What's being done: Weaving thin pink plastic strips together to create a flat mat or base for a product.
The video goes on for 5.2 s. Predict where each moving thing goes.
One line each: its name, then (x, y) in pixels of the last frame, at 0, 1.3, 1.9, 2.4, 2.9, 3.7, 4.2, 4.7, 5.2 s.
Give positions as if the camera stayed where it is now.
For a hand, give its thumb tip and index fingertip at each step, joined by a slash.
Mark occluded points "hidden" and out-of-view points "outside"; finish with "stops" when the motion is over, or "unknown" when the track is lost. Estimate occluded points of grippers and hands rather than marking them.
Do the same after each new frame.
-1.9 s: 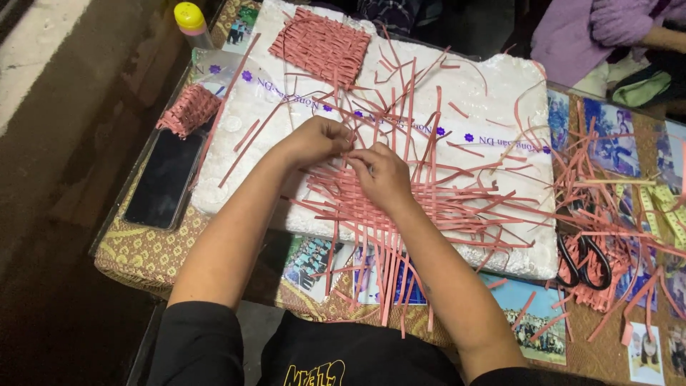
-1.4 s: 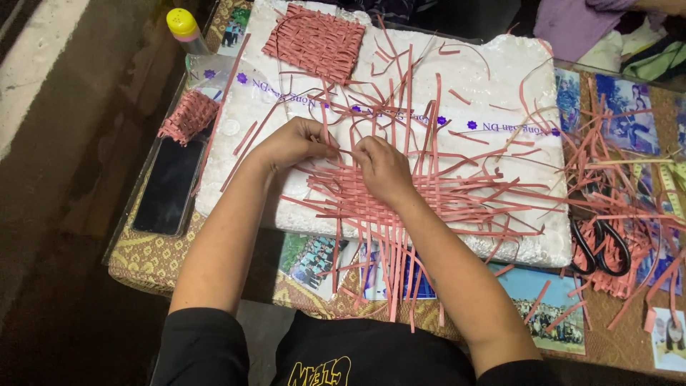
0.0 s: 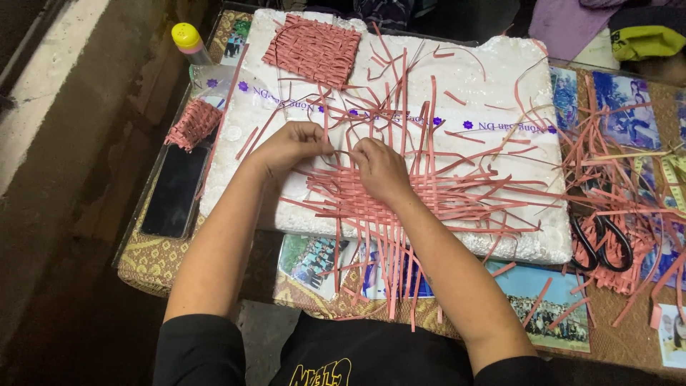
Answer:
left hand: (338, 152)/(337, 148) (372, 169)/(370, 151) (408, 177)/(401, 147) (405, 174)/(400, 154) (399, 174)/(399, 157) (400, 177)/(397, 170) (401, 173)/(396, 168) (407, 176)/(399, 168) (407, 176)/(401, 167)
right hand: (354, 155)/(357, 161) (473, 138)/(468, 126) (416, 167)/(416, 145) (419, 166)/(411, 155) (420, 167)/(411, 157) (418, 168)/(411, 163) (419, 170)/(412, 166) (419, 176)/(411, 171) (432, 179)/(430, 164)

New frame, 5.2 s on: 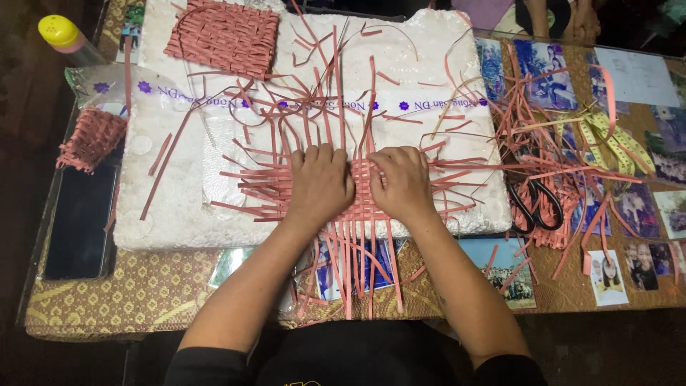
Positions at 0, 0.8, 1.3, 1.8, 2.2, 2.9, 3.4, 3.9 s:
pink woven mat with long loose strip ends: (337, 190) (338, 192) (326, 193) (318, 201) (324, 195) (328, 192) stops
left hand: (348, 175)/(340, 165) (359, 178)/(345, 166) (335, 236)/(325, 225) (287, 253)/(275, 233) (286, 242)/(276, 226) (286, 234)/(277, 223) (297, 233)/(289, 222) (299, 236)/(294, 223)
right hand: (374, 173)/(370, 158) (371, 174)/(366, 162) (372, 168)/(366, 158) (277, 174)/(265, 174) (278, 179)/(276, 180) (283, 177)/(277, 181) (285, 177)/(282, 181) (286, 175)/(285, 180)

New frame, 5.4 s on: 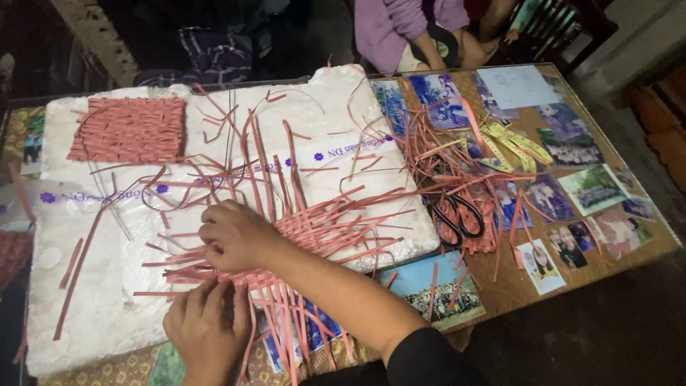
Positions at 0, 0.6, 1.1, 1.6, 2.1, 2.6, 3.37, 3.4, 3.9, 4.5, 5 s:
pink woven mat with long loose strip ends: (268, 249) (259, 258) (263, 259) (256, 262) (260, 261) (261, 258) (257, 260) (255, 260) (266, 261) (267, 263) (266, 267)
left hand: (240, 282)/(227, 283) (226, 284)/(211, 280) (226, 284)/(212, 281) (227, 283)/(209, 283) (224, 280)/(206, 284) (224, 280)/(213, 287) (237, 284)/(219, 276) (237, 284)/(219, 276) (248, 297)/(223, 279) (237, 319)/(208, 297) (210, 273)/(203, 264)
right hand: (210, 249)/(214, 247) (211, 251)/(212, 249) (213, 248)/(217, 246) (213, 252)/(210, 247) (219, 249)/(211, 247) (215, 253)/(210, 247) (216, 238)/(200, 236) (216, 235)/(199, 231) (331, 266)/(325, 257) (332, 278)/(328, 269) (368, 315)/(363, 302)

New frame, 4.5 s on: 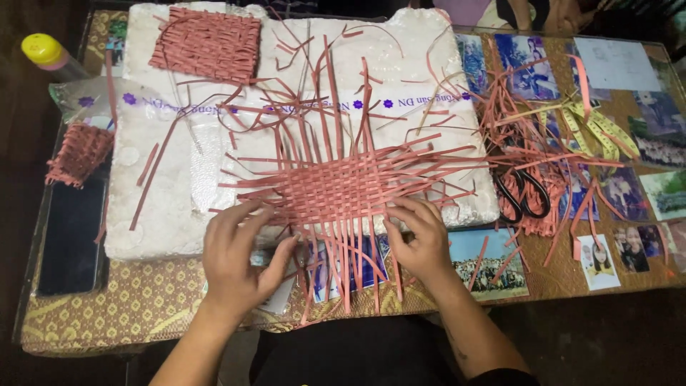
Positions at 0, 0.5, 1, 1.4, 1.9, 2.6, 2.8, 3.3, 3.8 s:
pink woven mat with long loose strip ends: (334, 191) (333, 194) (322, 195) (322, 185) (347, 198) (316, 198) (315, 203) (316, 201) (321, 215)
left hand: (302, 236)/(281, 209) (282, 187)/(275, 179) (289, 267)/(294, 260) (297, 255)/(301, 250) (322, 258)/(326, 246) (394, 332)/(388, 296) (362, 362)/(384, 326) (327, 224)/(329, 193) (344, 230)/(342, 200)
right hand: (387, 221)/(386, 211) (414, 264)/(411, 251) (374, 218)/(389, 187) (374, 180)/(380, 163) (414, 179)/(420, 155) (343, 158)/(334, 152) (343, 166)/(335, 165) (363, 145)/(358, 122) (380, 182)/(386, 176)

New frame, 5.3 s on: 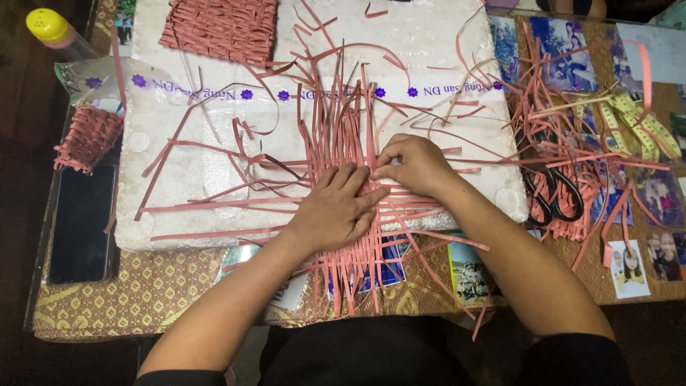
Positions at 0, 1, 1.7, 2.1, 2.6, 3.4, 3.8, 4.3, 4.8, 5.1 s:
left hand: (373, 215)/(385, 191) (374, 210)/(382, 191) (377, 209)/(385, 196) (378, 209)/(382, 199) (378, 209)/(380, 198) (381, 212)/(386, 191) (378, 212)/(380, 197) (379, 213)/(377, 200) stops
right hand: (375, 176)/(380, 168) (429, 279)/(422, 270) (384, 273)/(378, 275) (393, 260)/(383, 265) (376, 263)/(375, 276) (386, 282)/(397, 297) (396, 169)/(394, 165) (386, 156)/(385, 152) (382, 159)/(380, 153) (378, 163)/(379, 160)

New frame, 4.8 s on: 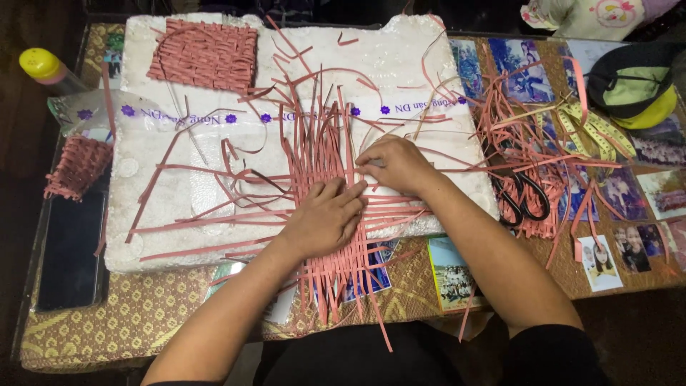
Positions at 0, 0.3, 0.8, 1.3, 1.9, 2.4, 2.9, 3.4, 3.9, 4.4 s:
single loose pink plastic strip: (348, 148) (348, 148) (345, 149) (345, 143) (341, 141) (363, 105) (357, 77) (371, 75) (390, 76) hidden
right hand: (361, 170)/(359, 165) (359, 174)/(359, 172) (355, 175)/(352, 167) (354, 165)/(352, 161) (355, 162)/(355, 165) (347, 152)/(346, 156) (344, 134)/(343, 140) (349, 141)/(345, 142) (358, 162)/(350, 156) (354, 159)/(349, 161)

